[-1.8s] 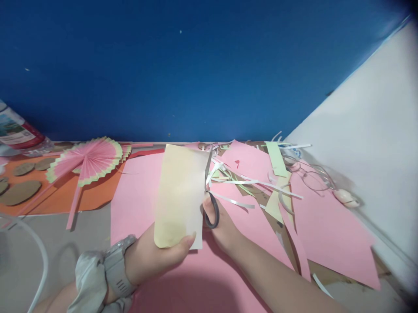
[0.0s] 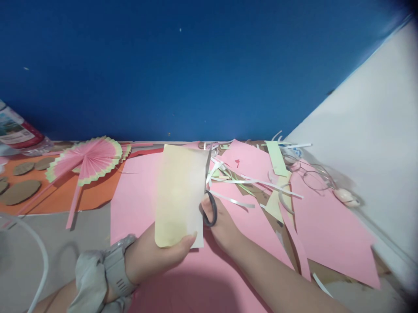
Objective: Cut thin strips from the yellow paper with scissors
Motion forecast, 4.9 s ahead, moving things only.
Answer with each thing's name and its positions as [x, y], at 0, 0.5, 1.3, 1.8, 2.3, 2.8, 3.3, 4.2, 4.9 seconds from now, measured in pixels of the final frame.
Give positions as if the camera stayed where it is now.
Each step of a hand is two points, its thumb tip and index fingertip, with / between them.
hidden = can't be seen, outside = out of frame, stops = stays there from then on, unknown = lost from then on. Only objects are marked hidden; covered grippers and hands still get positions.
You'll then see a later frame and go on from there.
left hand: [200, 235]/[204, 209] [202, 234]/[203, 208] [201, 233]/[203, 204] [199, 232]/[202, 202] [198, 238]/[204, 223] [201, 238]/[206, 222] [201, 238]/[206, 219] [194, 244]/[201, 236] [196, 243]/[201, 236]
right hand: [203, 192]/[199, 212] [203, 193]/[198, 212] [203, 194]/[200, 213] [201, 192]/[184, 201] [207, 188]/[187, 196] [206, 188]/[184, 196] [206, 188]/[187, 199] [205, 189]/[190, 202] [206, 187]/[193, 203]

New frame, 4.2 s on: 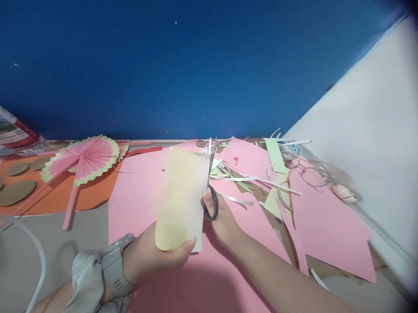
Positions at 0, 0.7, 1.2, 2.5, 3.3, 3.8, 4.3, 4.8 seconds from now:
pale yellow paper sheet: [183, 199] [184, 199] [184, 199] [130, 166] [121, 171] [149, 170] stops
black-handled scissors: [209, 184] [209, 183] [209, 183] [188, 202] [176, 225] [194, 200] [193, 200] [195, 197]
left hand: [193, 242]/[199, 234] [194, 241]/[199, 234] [193, 242]/[198, 234] [163, 195]/[167, 223] [158, 196]/[159, 235] [169, 194]/[178, 193] [165, 197]/[175, 194] [167, 195]/[174, 196]
right hand: [203, 187]/[189, 201] [204, 186]/[191, 202] [205, 186]/[200, 207] [189, 211]/[172, 222] [180, 241]/[161, 248] [208, 202]/[168, 225] [208, 204]/[169, 227] [211, 200]/[170, 224]

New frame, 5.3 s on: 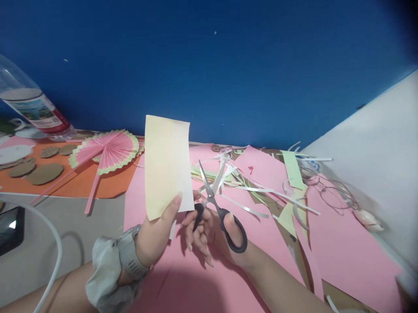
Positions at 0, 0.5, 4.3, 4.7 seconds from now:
pale yellow paper sheet: [168, 166] [169, 168] hidden [139, 165]
black-handled scissors: [213, 202] [234, 189] [192, 223] [192, 221]
right hand: [230, 206]/[185, 226] [250, 199]/[205, 203] [190, 236]/[183, 248] [191, 237]/[187, 250]

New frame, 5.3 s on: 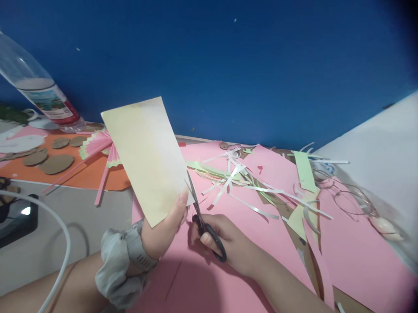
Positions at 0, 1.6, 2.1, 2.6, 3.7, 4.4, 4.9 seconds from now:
pale yellow paper sheet: [149, 159] [148, 156] [149, 157] [150, 158] [150, 158] [154, 157] [157, 156]
left hand: [185, 190]/[178, 221] [187, 188]/[184, 210] [188, 188]/[186, 207] [185, 186]/[182, 204] [188, 187]/[186, 185] unknown
right hand: [200, 235]/[200, 246] [193, 228]/[203, 242] [192, 226]/[206, 241] [193, 224]/[207, 240] stops

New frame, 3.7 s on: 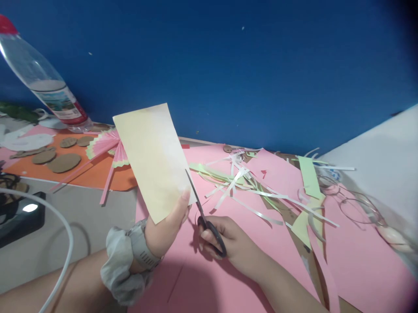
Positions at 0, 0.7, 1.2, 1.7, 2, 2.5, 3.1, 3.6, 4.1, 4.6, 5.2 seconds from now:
pale yellow paper sheet: [155, 160] [160, 158] [163, 157] [164, 159] [166, 160] [166, 160] [169, 162] [168, 163] [170, 165] [170, 164] [174, 166]

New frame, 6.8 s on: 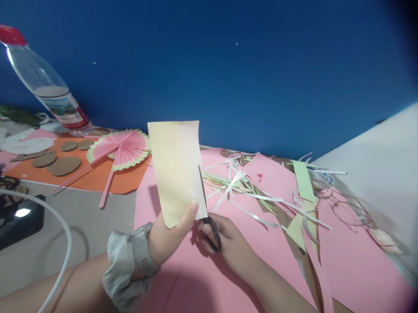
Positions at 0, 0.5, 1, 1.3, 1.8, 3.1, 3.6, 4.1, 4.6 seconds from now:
pale yellow paper sheet: [178, 172] [182, 175] [184, 176] [184, 175] [186, 175] [189, 180] [191, 182] [192, 183] [194, 183]
black-handled scissors: [207, 210] [208, 209] [209, 209] [208, 208] [210, 207] [212, 206] [212, 205] stops
left hand: [198, 200]/[199, 213] [199, 201]/[204, 194] [201, 203]/[208, 205] [201, 202]/[209, 207] [202, 202]/[206, 209] [204, 207]/[206, 217] [205, 209]/[206, 219] [209, 210]/[214, 211] [209, 210]/[215, 209]
right hand: [199, 220]/[201, 240] [201, 218]/[199, 239] [202, 217]/[197, 238] [202, 217]/[197, 238] [204, 217]/[199, 238] [206, 213]/[201, 234] [207, 212]/[202, 234] [209, 212]/[209, 236] [213, 211]/[210, 236]

